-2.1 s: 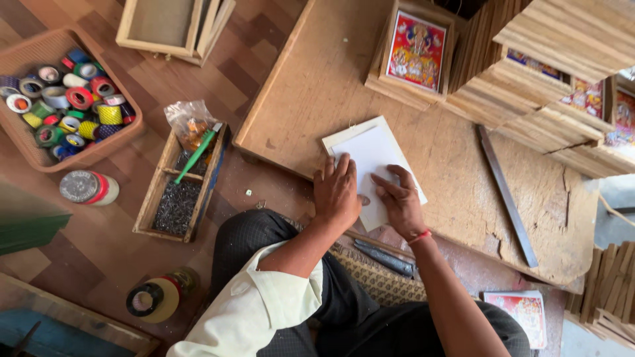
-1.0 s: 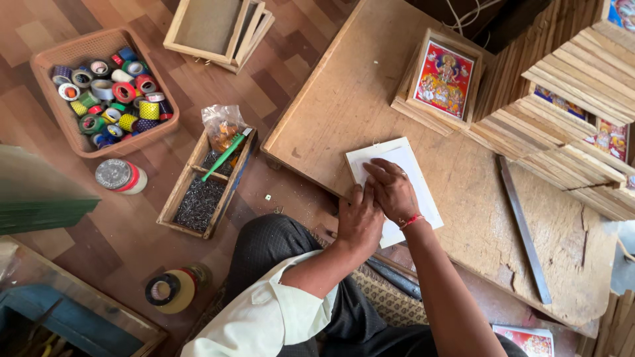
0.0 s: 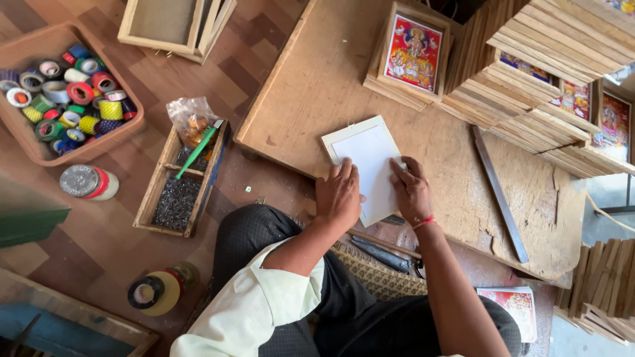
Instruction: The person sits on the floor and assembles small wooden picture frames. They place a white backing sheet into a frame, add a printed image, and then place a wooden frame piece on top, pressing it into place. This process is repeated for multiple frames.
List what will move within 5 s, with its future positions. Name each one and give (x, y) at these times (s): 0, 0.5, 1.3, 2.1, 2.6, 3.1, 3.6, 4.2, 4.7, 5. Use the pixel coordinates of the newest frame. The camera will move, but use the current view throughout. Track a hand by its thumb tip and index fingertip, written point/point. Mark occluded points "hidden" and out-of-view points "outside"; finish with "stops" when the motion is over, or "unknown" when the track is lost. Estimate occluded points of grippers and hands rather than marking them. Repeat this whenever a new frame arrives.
wooden frame with cream back: (368, 171) (372, 170) (372, 171) (369, 171) (373, 170) (371, 171) (370, 148) (391, 175) (398, 184) (395, 183)
red deity print with white back: (369, 168) (374, 169) (373, 171) (372, 170) (373, 170) (376, 168) (497, 173) (480, 166) (395, 171) (391, 177)
left hand: (361, 200)/(351, 166) (351, 195)/(352, 165) (357, 198)/(353, 161) (355, 197)/(354, 162) (353, 195)/(354, 162) (358, 179)/(343, 155) (368, 189)/(359, 186) (374, 219)/(380, 207) (367, 204)/(364, 204) (354, 168)/(352, 158)
right hand: (396, 175)/(391, 160) (362, 202)/(361, 184) (380, 222)/(379, 205) (403, 187)/(404, 174) (365, 159)/(362, 144) (381, 225)/(389, 197) (504, 215)/(501, 211) (493, 208)/(489, 205) (416, 198)/(415, 203) (409, 206)/(414, 213)

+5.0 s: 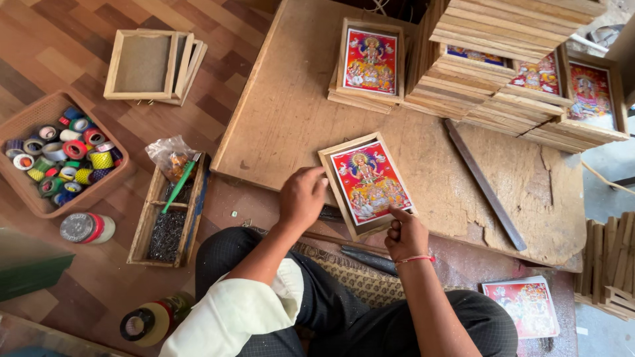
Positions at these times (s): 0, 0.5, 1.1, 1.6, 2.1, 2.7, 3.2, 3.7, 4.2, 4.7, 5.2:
left hand: (324, 178)/(322, 168) (354, 203)/(353, 184) (354, 204)/(352, 183) (355, 203)/(353, 182) (354, 205)/(352, 180) (390, 185)/(374, 150) (351, 185)/(341, 161) (339, 181)/(338, 177) (341, 181)/(340, 168) (389, 174)/(376, 144) (367, 206)/(351, 157)
right hand: (393, 207)/(399, 214) (390, 211)/(393, 217) (391, 208)/(391, 216) (425, 214)/(443, 210) (370, 218)/(403, 186) (355, 229)/(403, 187) (355, 227)/(400, 190) (345, 177)/(379, 136) (357, 229)/(400, 178) (356, 229)/(399, 180) (354, 229)/(404, 184)

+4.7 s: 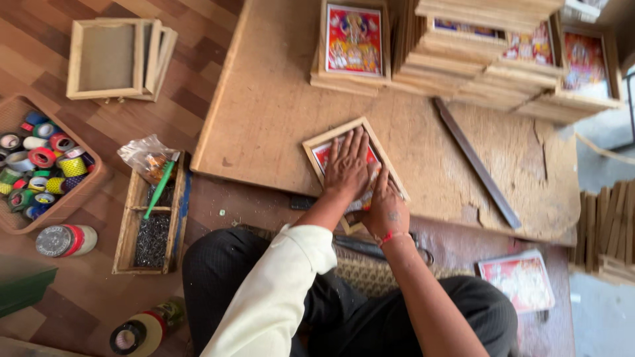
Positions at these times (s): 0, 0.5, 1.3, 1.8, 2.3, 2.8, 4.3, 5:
wooden frame with cream back: (355, 175) (356, 174) (355, 171) (350, 146) (361, 38) stops
red deity print with white back: (354, 175) (356, 173) (354, 168) (349, 146) (360, 39) stops
wooden frame with dark back: (107, 59) (107, 59) (107, 59) (107, 59) (107, 59) (102, 53) (329, 174) (328, 177)
red deity print with white back: (516, 283) (516, 283) (516, 283) (516, 283) hidden hidden (521, 288) (558, 296)
left hand: (379, 160)/(363, 128) (359, 194)/(338, 145) (366, 190)/(376, 163) (341, 191)/(344, 191) (317, 62)/(296, 52) (163, 91)/(126, 57) (340, 230)/(358, 194) (409, 237)/(412, 206)
right hand: (348, 219)/(390, 165) (347, 219)/(394, 169) (353, 213)/(389, 170) (400, 178)/(416, 166) (398, 173)/(410, 161) (380, 179)/(403, 161) (480, 298)/(517, 291) (555, 301)/(599, 289)

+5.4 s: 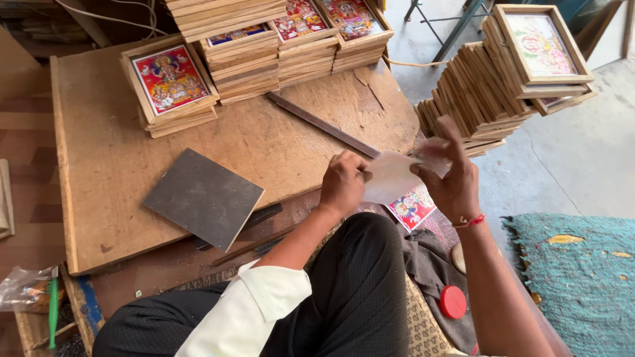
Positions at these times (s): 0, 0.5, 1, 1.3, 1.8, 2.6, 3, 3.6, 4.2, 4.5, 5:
red deity print with white back: (394, 177) (342, 155) (192, 189) (199, 190) (210, 188) (203, 192) stops
left hand: (368, 171)/(365, 168) (318, 166)/(314, 161) (185, 211)/(179, 217) (196, 210)/(175, 212) (214, 216)/(198, 199) (219, 211)/(197, 192) (218, 212)/(199, 197) (216, 214)/(196, 200) (211, 216)/(199, 207) (211, 213)/(198, 202) (220, 216)/(195, 202)
right hand: (423, 165)/(452, 125) (448, 198)/(485, 179) (466, 276)/(482, 259) (459, 275)/(475, 256) (457, 269)/(478, 253) (253, 192)/(240, 184) (226, 197)/(216, 188) (213, 159)/(205, 149) (204, 162)/(193, 153) (188, 189)/(176, 182) (198, 178)/(187, 172)

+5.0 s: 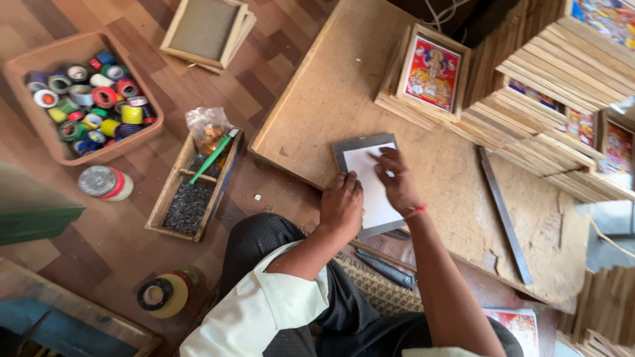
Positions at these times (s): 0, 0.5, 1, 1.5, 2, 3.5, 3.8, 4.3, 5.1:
red deity print with white back: (377, 184) (375, 184) (377, 185) (378, 186) (377, 186) (380, 187) (378, 185) (471, 189) (434, 190)
left hand: (362, 210)/(356, 182) (363, 211)/(357, 180) (354, 204)/(356, 173) (357, 198)/(356, 174) (360, 207)/(356, 173) (360, 204)/(359, 176) (359, 201)/(358, 172) (363, 210)/(354, 213) (356, 233)/(364, 227)
right hand: (378, 169)/(372, 155) (401, 195)/(401, 179) (382, 202)/(379, 187) (376, 220)/(375, 204) (388, 234)/(385, 216) (393, 172)/(400, 153) (362, 246)/(374, 213) (499, 222)/(499, 220) (453, 212)/(444, 206)

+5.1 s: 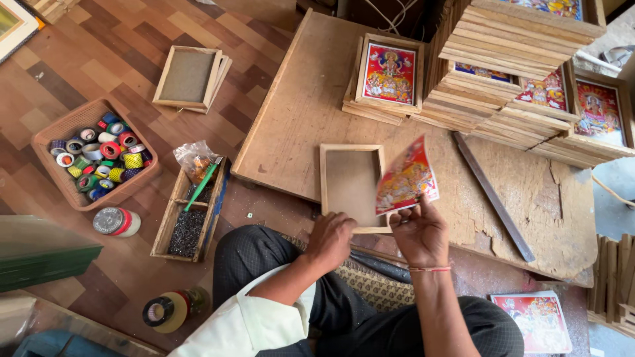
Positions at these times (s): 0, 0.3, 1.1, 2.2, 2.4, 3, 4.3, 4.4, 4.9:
red deity print with white back: (407, 178) (373, 171) (359, 187) (357, 189) stops
left hand: (344, 233)/(351, 226) (312, 183)/(312, 178) (344, 197)/(345, 185) (345, 208)/(346, 190) (347, 208)/(346, 185) (350, 210)/(345, 184) (372, 188)/(365, 157) (373, 184)/(364, 153) (331, 188)/(328, 171)
right hand: (429, 197)/(420, 193) (404, 200)/(399, 204) (385, 211)/(387, 223) (395, 218)/(396, 219) (408, 226)/(433, 218) (378, 244)/(395, 205) (345, 229)/(391, 186) stops

